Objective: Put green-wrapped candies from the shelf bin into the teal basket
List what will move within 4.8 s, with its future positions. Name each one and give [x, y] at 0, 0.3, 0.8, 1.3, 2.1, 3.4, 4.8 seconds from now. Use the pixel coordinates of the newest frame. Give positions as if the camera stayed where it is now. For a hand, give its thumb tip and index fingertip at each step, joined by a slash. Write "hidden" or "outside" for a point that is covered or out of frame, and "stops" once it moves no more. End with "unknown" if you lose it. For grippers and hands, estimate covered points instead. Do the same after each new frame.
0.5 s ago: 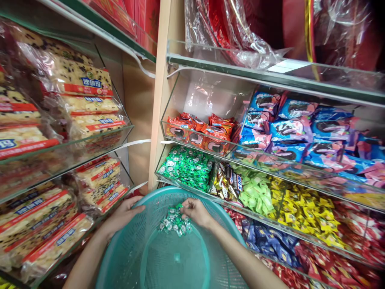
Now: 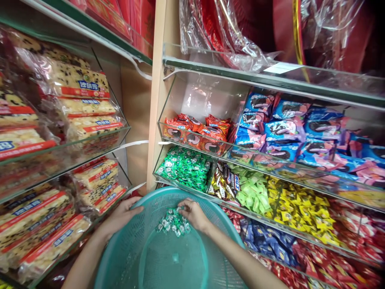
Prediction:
teal plastic basket: [173, 242] [173, 241] [173, 241] [172, 237] [170, 236] [172, 240] [172, 227]
green-wrapped candy: hidden hidden hidden hidden [164, 165] [181, 216] hidden
right hand: [180, 211]/[177, 209] [179, 212]/[173, 207] [178, 211]/[175, 200] [175, 212]/[173, 203] [162, 165]/[167, 165] [179, 214]/[187, 218] [194, 176]/[194, 179]

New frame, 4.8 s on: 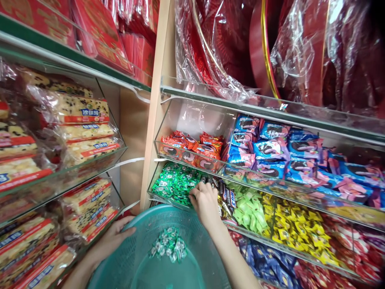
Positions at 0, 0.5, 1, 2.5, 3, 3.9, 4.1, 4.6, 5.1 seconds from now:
teal plastic basket: [167, 254] [167, 256] [166, 260] [167, 258] [166, 254] [167, 259] stops
green-wrapped candy: [192, 193] [191, 193] [194, 195] [174, 234] hidden hidden hidden hidden hidden
green-wrapped candy: hidden hidden hidden hidden hidden [191, 189] [185, 200] [186, 237] [183, 241]
right hand: [191, 195]/[191, 197] [189, 194]/[191, 199] [191, 191]/[189, 193] [175, 234]/[174, 234] [190, 192]/[190, 196] [191, 190]/[192, 194] [187, 200]/[185, 203] [186, 238]/[184, 243] [186, 238]/[184, 241]

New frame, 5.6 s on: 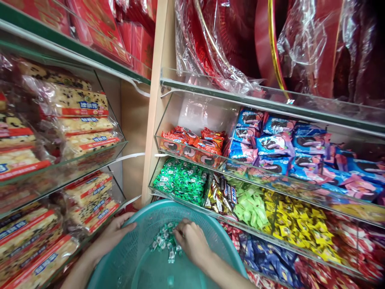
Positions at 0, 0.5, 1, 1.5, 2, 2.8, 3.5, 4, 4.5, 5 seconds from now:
green-wrapped candy: hidden hidden [187, 188] [189, 187] [177, 228] [183, 230] hidden hidden hidden hidden
right hand: [177, 230]/[175, 236] [187, 189]/[187, 192] [187, 189]/[188, 193] [191, 185]/[191, 190] [179, 229]/[177, 232] [188, 230]/[184, 228] [173, 276]/[164, 268] [178, 264]/[171, 257] [178, 226]/[176, 230] [183, 190]/[186, 194]

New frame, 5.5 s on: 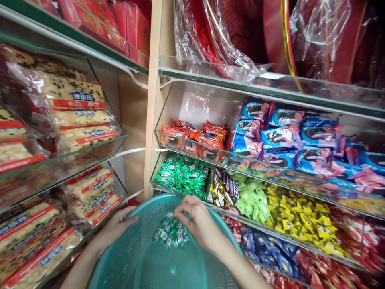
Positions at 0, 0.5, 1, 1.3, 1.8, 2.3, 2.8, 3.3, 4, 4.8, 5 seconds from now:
green-wrapped candy: [171, 215] [180, 225] [178, 235] [176, 237] hidden hidden hidden hidden hidden hidden hidden
green-wrapped candy: hidden hidden hidden hidden hidden [182, 182] [186, 177] [178, 234] [178, 234] hidden hidden
right hand: [176, 213]/[173, 216] [181, 224]/[179, 229] [181, 236]/[179, 235] [180, 238]/[180, 236] [174, 206]/[178, 212] [182, 182]/[182, 185] [187, 177]/[185, 181] [178, 233]/[178, 239] [181, 233]/[180, 236] [169, 257]/[168, 253] [174, 207]/[172, 210]

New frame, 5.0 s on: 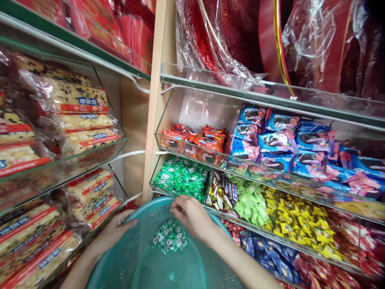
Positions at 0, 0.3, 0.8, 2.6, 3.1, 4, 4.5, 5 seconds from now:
teal plastic basket: [168, 249] [169, 247] [169, 239] [167, 251] [168, 249] [170, 247] [169, 249] [169, 252]
green-wrapped candy: hidden hidden [181, 187] [175, 235] hidden hidden hidden hidden
right hand: [174, 210]/[171, 212] [180, 189]/[180, 192] [182, 188]/[181, 192] [175, 236]/[175, 237] [178, 231]/[178, 233] [198, 178]/[197, 179] [198, 177]/[198, 178] [196, 179]/[194, 180]

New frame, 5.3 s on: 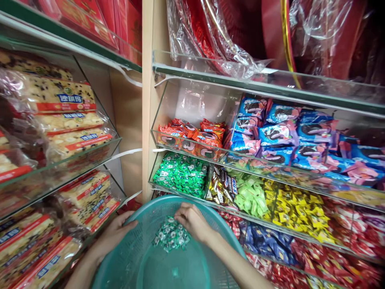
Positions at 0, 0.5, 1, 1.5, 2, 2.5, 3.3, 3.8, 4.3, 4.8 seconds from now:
green-wrapped candy: [176, 218] [179, 223] [179, 225] hidden hidden hidden hidden hidden hidden hidden
green-wrapped candy: hidden hidden hidden hidden [190, 183] [192, 183] [183, 221] [184, 221] hidden hidden
right hand: [176, 218]/[175, 222] [178, 225]/[180, 231] [180, 225]/[179, 227] [191, 190]/[190, 192] [190, 186]/[190, 191] [192, 188]/[194, 192] [183, 219]/[185, 226] [185, 217]/[186, 224] [188, 194]/[191, 196] [194, 195]/[198, 195]

